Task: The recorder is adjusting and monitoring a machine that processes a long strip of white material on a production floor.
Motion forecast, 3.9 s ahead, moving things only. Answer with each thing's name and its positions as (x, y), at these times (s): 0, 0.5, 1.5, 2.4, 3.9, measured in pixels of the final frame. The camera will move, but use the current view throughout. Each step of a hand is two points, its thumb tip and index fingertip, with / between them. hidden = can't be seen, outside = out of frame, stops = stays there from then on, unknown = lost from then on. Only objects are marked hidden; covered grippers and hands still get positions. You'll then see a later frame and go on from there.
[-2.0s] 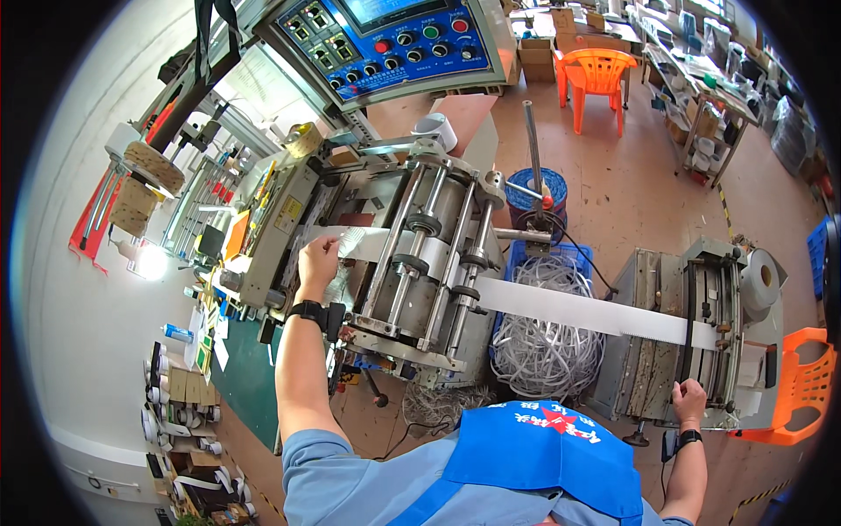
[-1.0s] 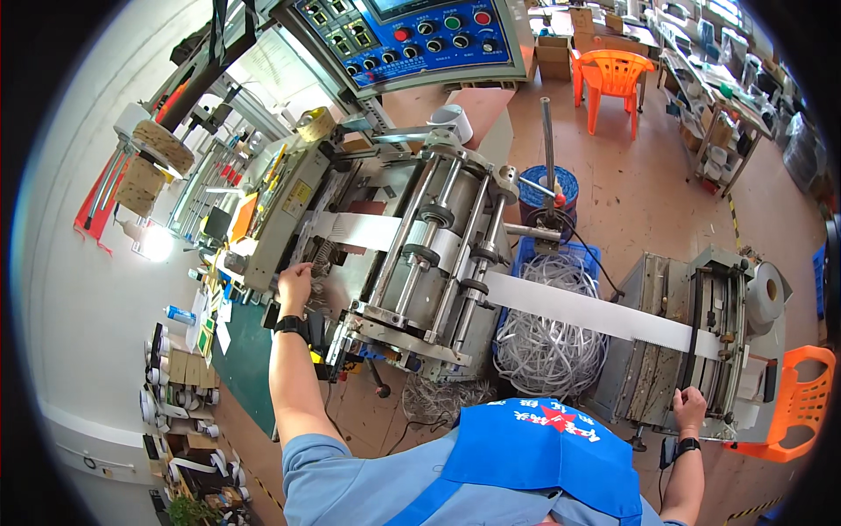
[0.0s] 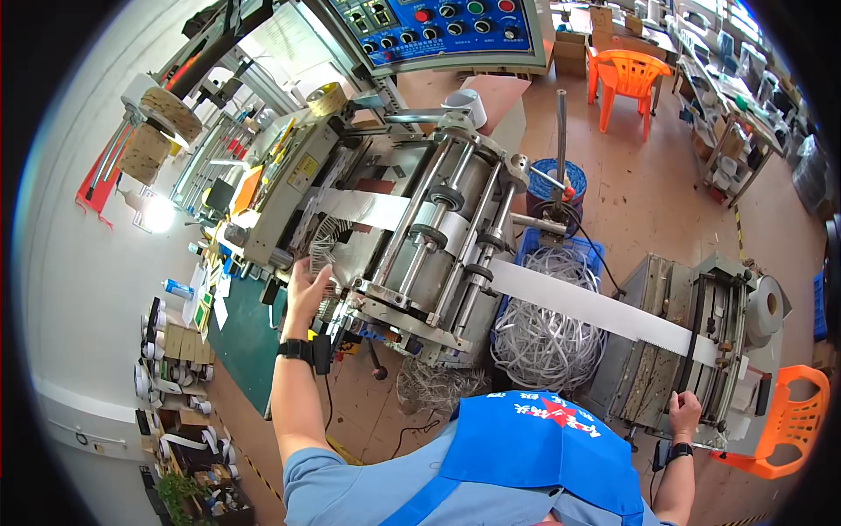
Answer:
clear slotted plastic waste strip: (323, 245) (329, 253) (328, 242) (353, 236) (335, 237)
thin white edge trim strip: hidden hidden (527, 355) (497, 305) hidden
left hand: (325, 266)/(313, 256) (328, 309)/(320, 305) (318, 263)/(307, 268) (357, 211)/(347, 202) (328, 243)/(331, 268)
right hand: (677, 393)/(680, 402) (659, 382)/(661, 384) (569, 406)/(569, 408) (497, 316)/(499, 305) (684, 401)/(686, 411)

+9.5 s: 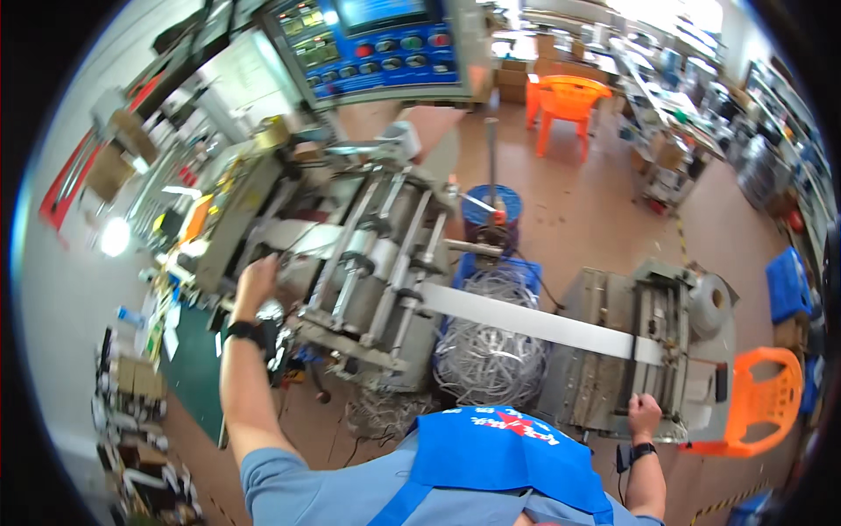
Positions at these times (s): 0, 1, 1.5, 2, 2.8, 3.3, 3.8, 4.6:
clear slotted plastic waste strip: (292, 263) (260, 275) (262, 292) (275, 286) (276, 305) (285, 283) (302, 259) (271, 266)
left hand: (282, 264)/(273, 273) (241, 289)/(241, 295) (230, 292)/(255, 310) (267, 324)/(261, 335) (269, 361)/(264, 368) (275, 314)/(266, 320) (304, 238)/(305, 236) (255, 261)/(266, 281)

